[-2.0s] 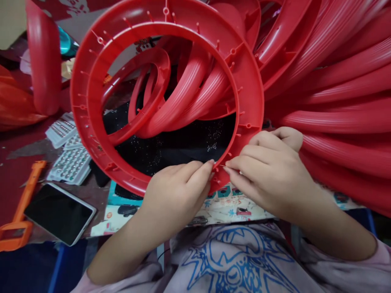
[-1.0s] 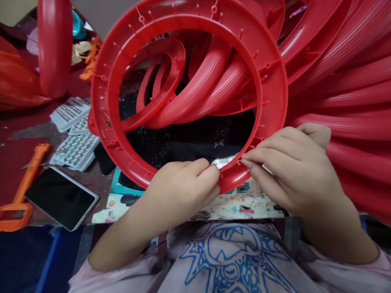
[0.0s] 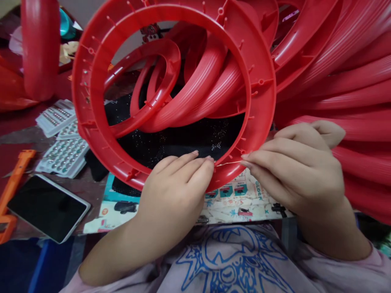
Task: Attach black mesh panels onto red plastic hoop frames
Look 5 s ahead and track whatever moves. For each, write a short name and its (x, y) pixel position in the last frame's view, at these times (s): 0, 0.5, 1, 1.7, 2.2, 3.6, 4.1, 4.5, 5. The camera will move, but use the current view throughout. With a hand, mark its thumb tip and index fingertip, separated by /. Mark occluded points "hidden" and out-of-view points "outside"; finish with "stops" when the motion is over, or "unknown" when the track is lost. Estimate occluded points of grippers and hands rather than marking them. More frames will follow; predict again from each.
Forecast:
red plastic hoop frame: (174, 91) (187, 95) (186, 96) (187, 99) (178, 96) (184, 101) (179, 107) (177, 106) (184, 109)
thin copper wire: (229, 164) (230, 164) (227, 173) (234, 168) (230, 165) (230, 170) (232, 169) (227, 167) (229, 165)
left hand: (200, 174)/(213, 165) (213, 180)/(211, 179) (215, 177)/(196, 196) (213, 177)/(214, 165) (204, 177)/(208, 175) (209, 179)/(217, 165) (207, 182)/(216, 170) stops
right hand: (246, 159)/(250, 165) (243, 160)/(253, 170) (237, 171)/(248, 181) (249, 166)/(252, 172) (253, 156)/(249, 163) (258, 171)/(246, 177) (254, 164)/(251, 174) (245, 166)/(240, 170) (248, 165)/(242, 166)

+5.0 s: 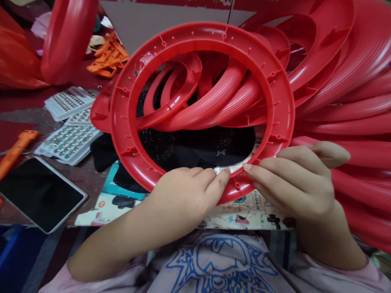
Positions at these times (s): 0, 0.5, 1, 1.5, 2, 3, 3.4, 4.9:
red plastic hoop frame: (202, 115) (205, 113) (207, 113) (207, 114) (209, 116) (195, 111) (205, 110) (211, 106)
thin copper wire: (237, 171) (242, 172) (240, 172) (253, 163) (247, 166) (233, 162) (241, 170) (240, 162)
left hand: (212, 183)/(223, 173) (211, 183)/(222, 175) (211, 184)/(223, 175) (210, 182)/(223, 173) (211, 184)/(225, 174) (225, 178)/(223, 160) (211, 174)/(219, 168) (212, 174)/(227, 169)
right hand: (255, 173)/(250, 173) (253, 174)/(257, 177) (254, 170)/(259, 177) (273, 159)/(272, 164) (270, 154)/(274, 168) (242, 163)/(245, 168) (263, 170)/(258, 173) (255, 157)/(253, 169)

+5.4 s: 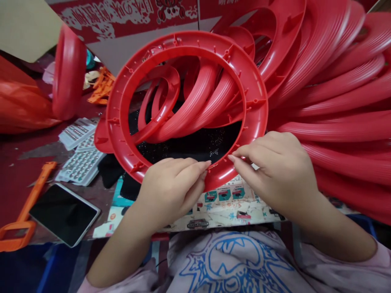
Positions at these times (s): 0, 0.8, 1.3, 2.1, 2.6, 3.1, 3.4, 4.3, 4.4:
red plastic hoop frame: (187, 114) (188, 117) (187, 117) (186, 117) (181, 109) (182, 115) (178, 117) (184, 118) (185, 117)
thin copper wire: (220, 160) (226, 161) (227, 158) (226, 157) (220, 155) (221, 163) (220, 165) (218, 172) (218, 172)
left hand: (202, 175)/(207, 167) (200, 176)/(209, 170) (200, 177)/(207, 172) (195, 176)/(207, 166) (190, 173)/(203, 163) (203, 176)/(205, 171) (204, 177)/(204, 176) (199, 179)/(197, 185) (200, 179)/(197, 184)
right hand: (233, 154)/(238, 163) (243, 156)/(247, 164) (245, 149)/(248, 155) (246, 149)/(247, 154) (241, 148)/(240, 155) (236, 157)/(241, 170) (237, 158)/(238, 158) (239, 163)/(236, 172) (238, 163)/(235, 171)

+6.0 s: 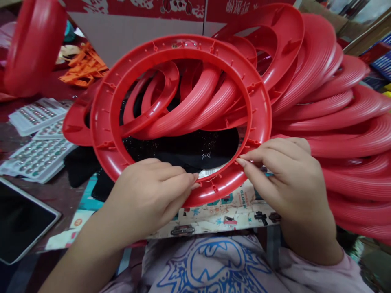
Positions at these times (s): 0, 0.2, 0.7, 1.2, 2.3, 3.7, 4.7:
red plastic hoop frame: (181, 120) (180, 118) (177, 108) (182, 104) (193, 110) (183, 109) (184, 133)
thin copper wire: (218, 173) (218, 170) (211, 164) (212, 162) (212, 165) (219, 164) (218, 195)
left hand: (190, 183)/(194, 184) (190, 180)/(192, 179) (177, 177)/(194, 170) (181, 181)/(194, 169) (183, 176)/(186, 175) (203, 176)/(192, 151) (196, 204)/(198, 203)
right hand: (242, 159)/(245, 168) (241, 157)/(243, 164) (230, 157)/(231, 165) (230, 155)/(234, 164) (237, 156)/(239, 159) (241, 150)/(237, 161) (238, 192)/(240, 193)

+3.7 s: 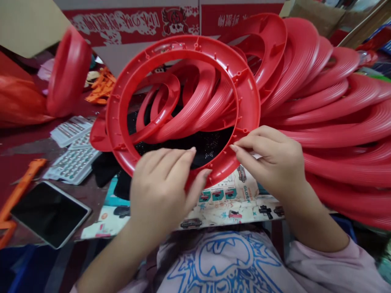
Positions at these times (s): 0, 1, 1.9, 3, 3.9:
red plastic hoop frame: (183, 113) (186, 134) (185, 124) (192, 125) (188, 122)
thin copper wire: (217, 158) (219, 186) (210, 178) (218, 169) (223, 164)
left hand: (204, 170)/(194, 149) (200, 194)/(202, 195) (203, 186)/(200, 180) (187, 183)/(205, 173) (206, 172)/(195, 183)
right hand: (235, 144)/(233, 154) (235, 182)/(238, 184) (222, 174)/(231, 183) (234, 164)/(238, 174) (238, 156)/(242, 163)

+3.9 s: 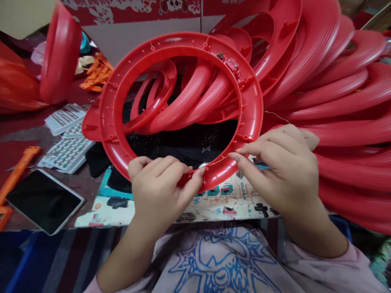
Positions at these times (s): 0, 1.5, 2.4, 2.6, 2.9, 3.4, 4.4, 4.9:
thin copper wire: (218, 160) (209, 169) (209, 167) (207, 170) (213, 168) (212, 172) (206, 167) (209, 165)
left hand: (201, 168)/(189, 178) (192, 176)/(190, 180) (185, 178)/(200, 174) (204, 178)/(196, 177) (195, 172)/(183, 184) (194, 176)/(180, 186) (194, 170)/(184, 177) (193, 172)/(182, 182)
right hand: (235, 152)/(239, 159) (225, 160)/(227, 166) (225, 159)/(239, 176) (221, 162)/(236, 180) (229, 168)/(232, 171) (229, 165)/(236, 173) (220, 161)/(229, 168) (226, 158)/(233, 169)

